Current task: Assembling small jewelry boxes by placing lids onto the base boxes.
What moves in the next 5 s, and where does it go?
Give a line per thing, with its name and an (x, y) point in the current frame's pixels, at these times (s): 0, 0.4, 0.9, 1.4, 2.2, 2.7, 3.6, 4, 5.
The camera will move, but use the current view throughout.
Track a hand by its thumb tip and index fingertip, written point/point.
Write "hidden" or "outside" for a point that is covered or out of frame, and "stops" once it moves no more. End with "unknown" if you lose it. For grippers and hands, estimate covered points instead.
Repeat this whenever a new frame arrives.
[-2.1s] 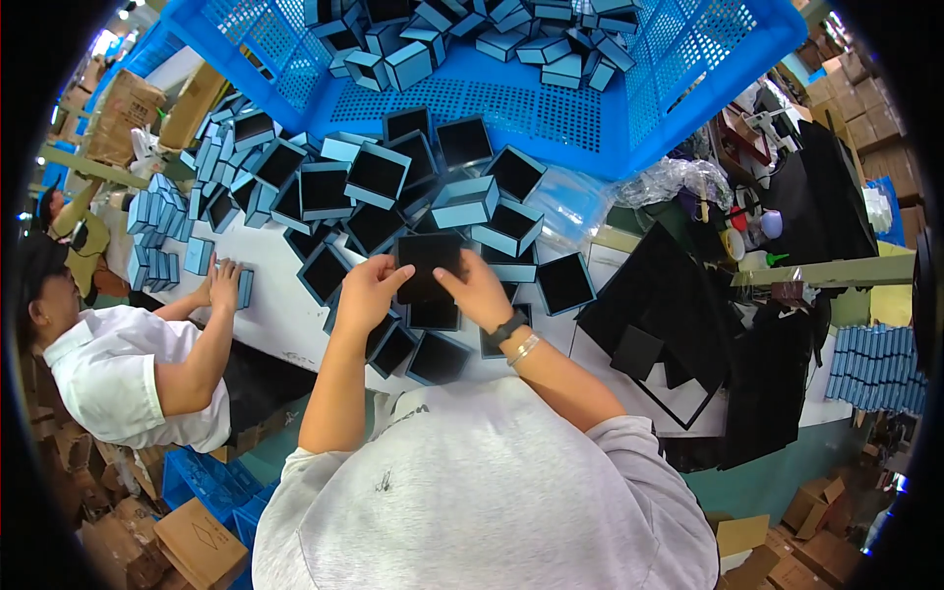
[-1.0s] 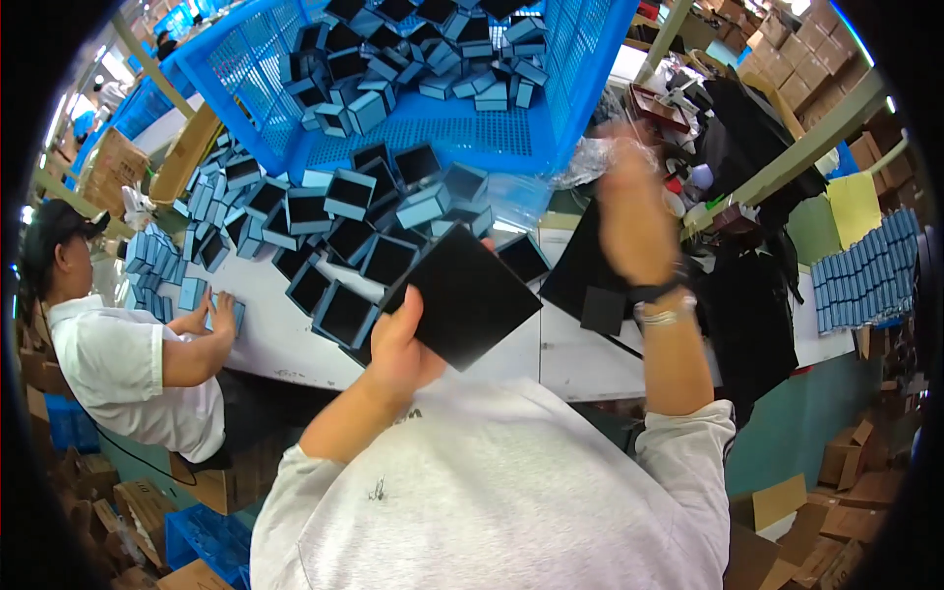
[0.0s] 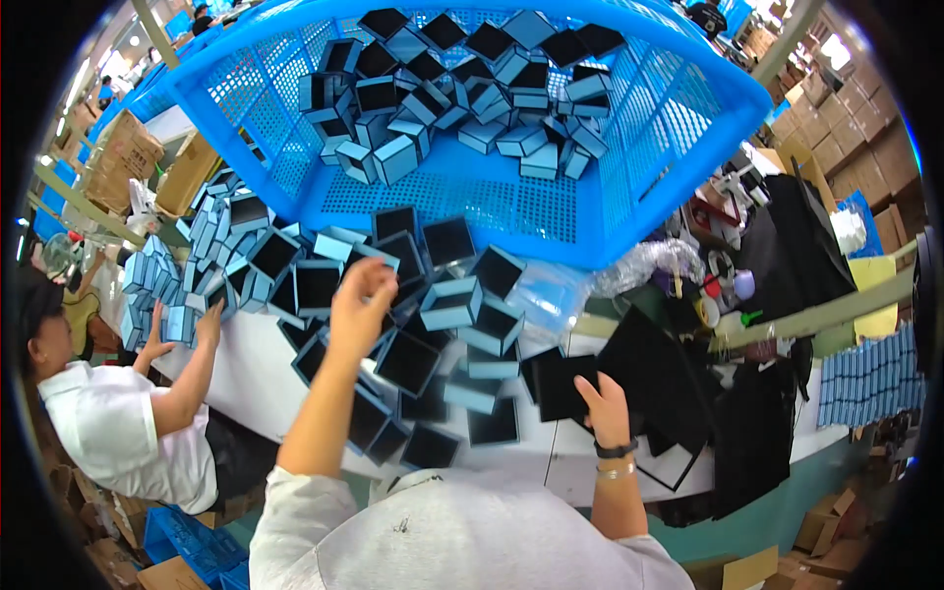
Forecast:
black square foam pad: (565, 386) (586, 381) (579, 318) (494, 398) (486, 488) (471, 506) (476, 496) (480, 511) (396, 376)
light blue open jewelry box: (356, 161) (354, 154) (445, 202) (452, 426) (463, 515) (465, 521) (466, 505) (476, 518) (397, 378)
light blue open jewelry box: (395, 158) (394, 161) (417, 163) (364, 404) (390, 435) (406, 453) (415, 456) (433, 456) (288, 432)
left hand: (391, 283)/(383, 261) (383, 177)/(360, 152) (412, 232)/(431, 209) (432, 448)/(438, 450) (425, 484)/(427, 500) (443, 506)/(444, 503) (430, 517)/(436, 512) (436, 516)/(438, 507) (325, 467)/(274, 449)
right hand: (577, 379)/(582, 392) (600, 371)/(609, 383) (593, 322)/(592, 305) (516, 422)/(516, 379) (505, 495)/(507, 457) (467, 519)/(484, 443) (461, 498)/(464, 450) (456, 508)/(445, 471) (448, 402)/(456, 368)

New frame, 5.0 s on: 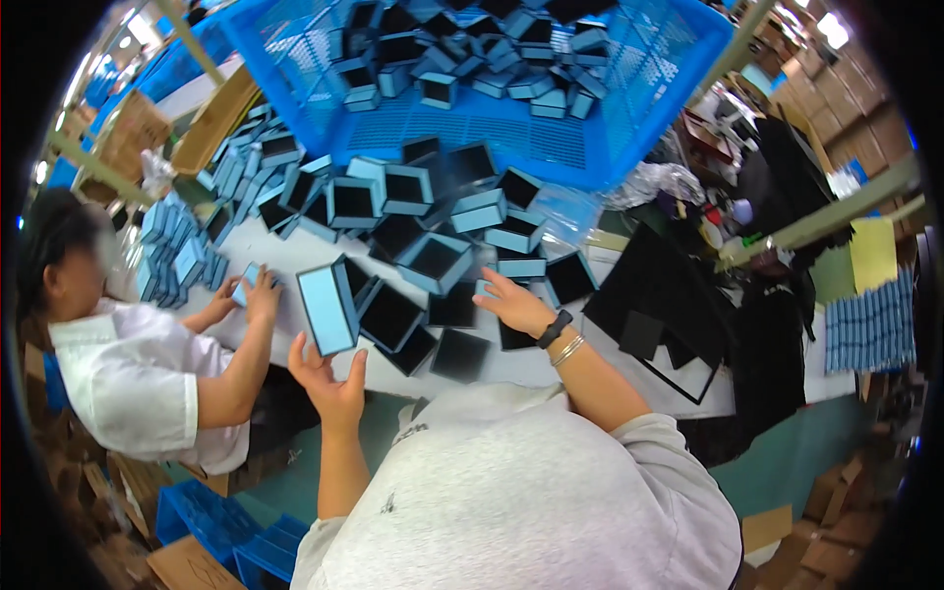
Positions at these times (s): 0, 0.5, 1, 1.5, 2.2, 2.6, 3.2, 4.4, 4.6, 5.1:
light blue open jewelry box: (327, 307) (446, 333) (518, 376) (526, 407) (526, 434) (474, 357) (465, 388) (482, 372) (505, 384) (438, 388)
black square foam pad: (642, 333) (639, 332) (630, 310) (549, 344) (551, 392) (553, 379) (512, 410) (498, 392) (502, 391) (434, 393)
left hand: (360, 355)/(308, 336) (434, 372)/(418, 335) (487, 375)/(484, 380) (510, 366)/(517, 362) (513, 409)/(514, 385) (493, 405)/(471, 396) (510, 424)/(499, 410) (483, 383)/(475, 339) (490, 392)/(483, 346) (421, 405)/(412, 378)
right hand: (481, 294)/(485, 269) (626, 327)/(659, 318) (628, 332)/(626, 320) (611, 355)/(592, 328) (587, 313)/(550, 295) (566, 353)/(562, 315) (525, 391)/(520, 356) (521, 377)/(525, 327) (524, 390)/(520, 342) (493, 392)/(479, 346)

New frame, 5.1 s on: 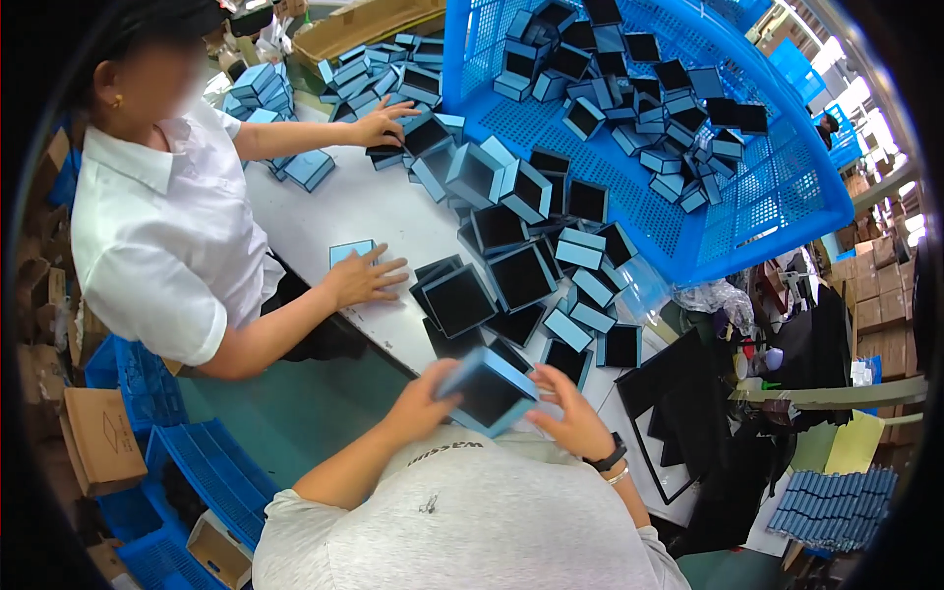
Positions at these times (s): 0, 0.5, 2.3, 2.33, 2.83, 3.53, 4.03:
light blue open jewelry box: (488, 391) (395, 319) (398, 256) (398, 256) (398, 256) hidden hidden
black square foam pad: (487, 394) (396, 319) (398, 254) (398, 254) (398, 254) hidden hidden
light blue open jewelry box: (584, 118) (584, 118) (602, 143) (604, 148) (581, 271) (583, 369) (583, 391)
left hand: (457, 398)/(460, 368) (380, 331)/(379, 329) (404, 297)/(400, 299) (401, 297)/(396, 300) (524, 287)/(536, 277) (534, 365)/(542, 344) (541, 385)/(545, 359)
right hand: (533, 417)/(541, 370) (621, 361)/(633, 340) (614, 158)/(618, 155) (616, 171)/(618, 163) (612, 332)/(602, 304) (630, 397)/(651, 395) (621, 384)/(630, 397)

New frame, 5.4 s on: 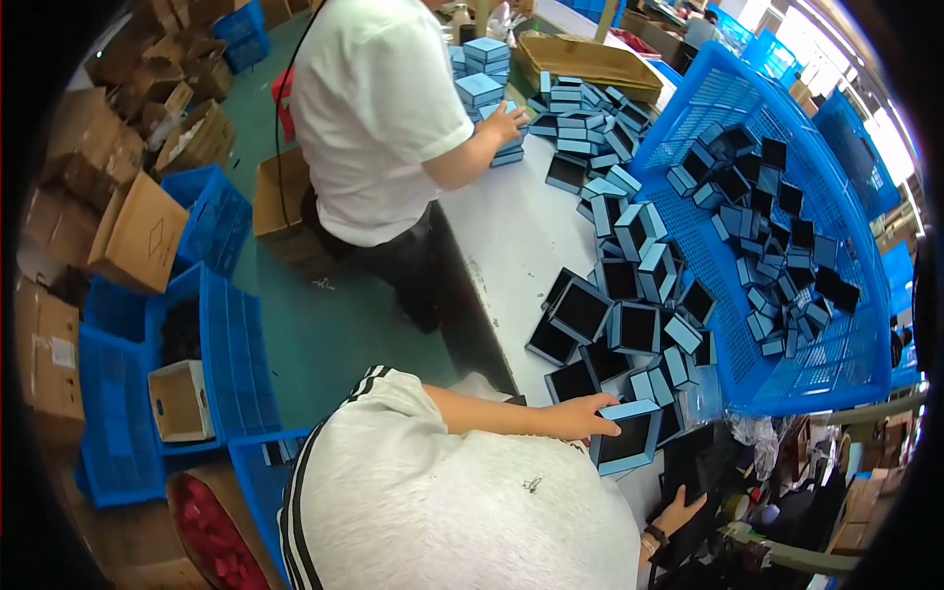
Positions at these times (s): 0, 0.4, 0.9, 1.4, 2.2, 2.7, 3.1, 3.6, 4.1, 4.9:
light blue open jewelry box: (627, 437) (627, 426) (626, 417) (634, 414) (715, 443) (641, 487) (629, 496) (635, 485) (640, 475) (640, 475)
black square foam pad: hidden hidden (709, 507) (711, 512) (675, 496) (671, 524) (703, 557) (704, 496) (708, 472) (647, 487)
large black die-cut foam sheet: (693, 465) (694, 478) (695, 473) (702, 470) (694, 502) (627, 507) (615, 523) (663, 534) stops
left hand: (616, 431)/(616, 413) (617, 419)/(617, 403) (613, 416)/(614, 396) (615, 413)/(621, 382) (701, 442)/(725, 424) (625, 478)/(645, 492) (611, 482)/(632, 495) (694, 510)/(712, 488) (715, 467)/(718, 453) (656, 486)/(660, 474)
right hand: (686, 486)/(699, 486) (708, 516)/(703, 524) (699, 522)/(715, 517) (686, 530)/(712, 516) (655, 508)/(667, 508) (669, 531)/(675, 540) (703, 572)/(705, 576) (698, 516)/(725, 518) (735, 535)/(765, 532) unknown

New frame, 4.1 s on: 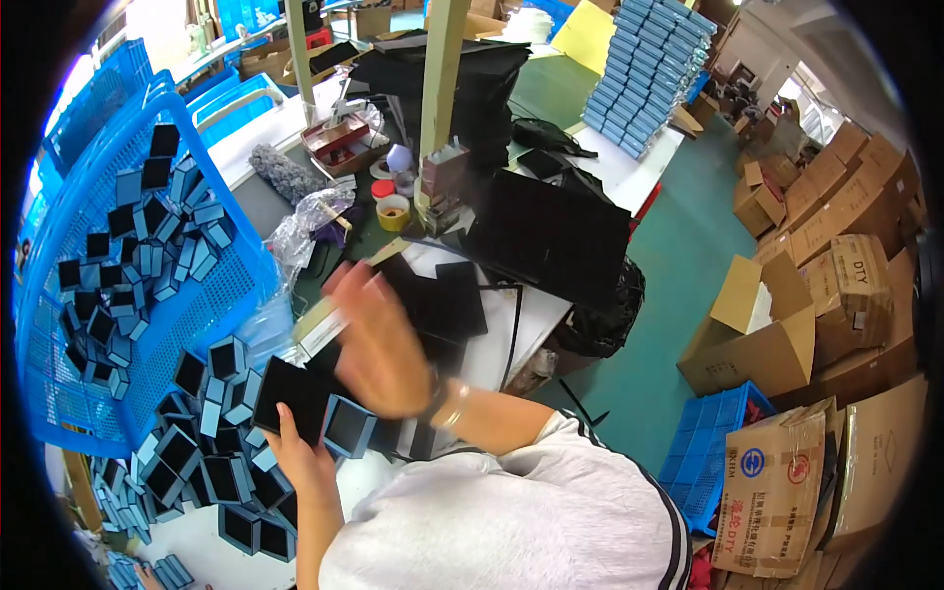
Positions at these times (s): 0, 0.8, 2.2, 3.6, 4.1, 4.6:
black square foam pad: (293, 400) (337, 469) (636, 233) (693, 222) (685, 208) (678, 216)
left hand: (280, 407)/(273, 388) (326, 474)/(320, 451) (641, 232)/(626, 225) (700, 220)/(691, 224) (691, 205)/(679, 208) (684, 213)/(671, 218)

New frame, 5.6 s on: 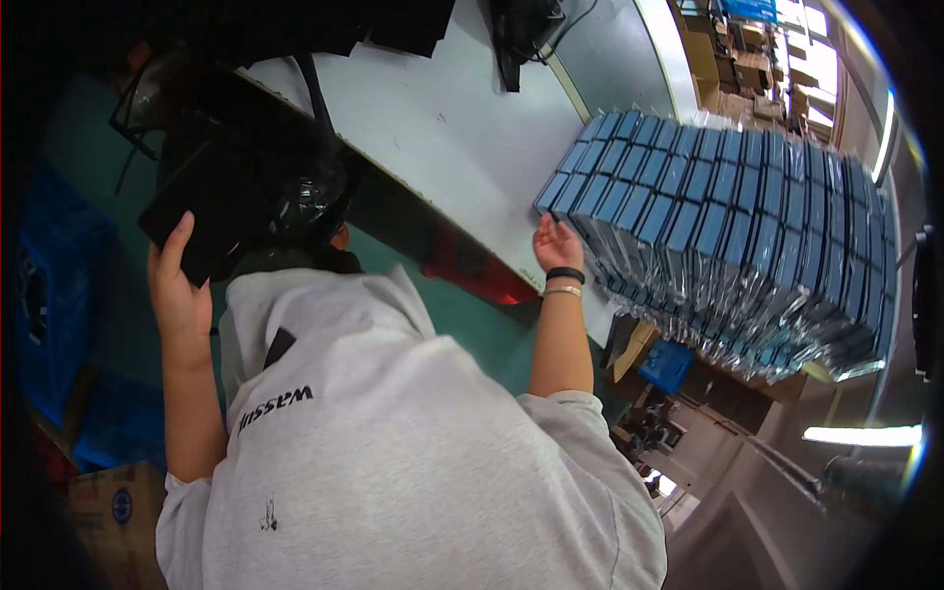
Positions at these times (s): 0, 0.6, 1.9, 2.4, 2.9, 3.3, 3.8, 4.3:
black square foam pad: (204, 214) (208, 218) (210, 190) (189, 193) (220, 183) (218, 197) (231, 214) (267, 211)
left hand: (183, 219)/(181, 196) (188, 223)/(187, 210) (191, 194)/(189, 180) (166, 202)/(169, 188) (204, 186)/(199, 162) (200, 206)/(194, 174) (212, 224)/(204, 184) (250, 222)/(239, 174)
right hand: (560, 223)/(549, 216) (565, 228)/(540, 229) (602, 222)/(641, 218) (595, 242)/(628, 222) (616, 245)/(651, 222) (662, 253)/(691, 231) (716, 258)/(725, 248) (743, 265)/(755, 255)

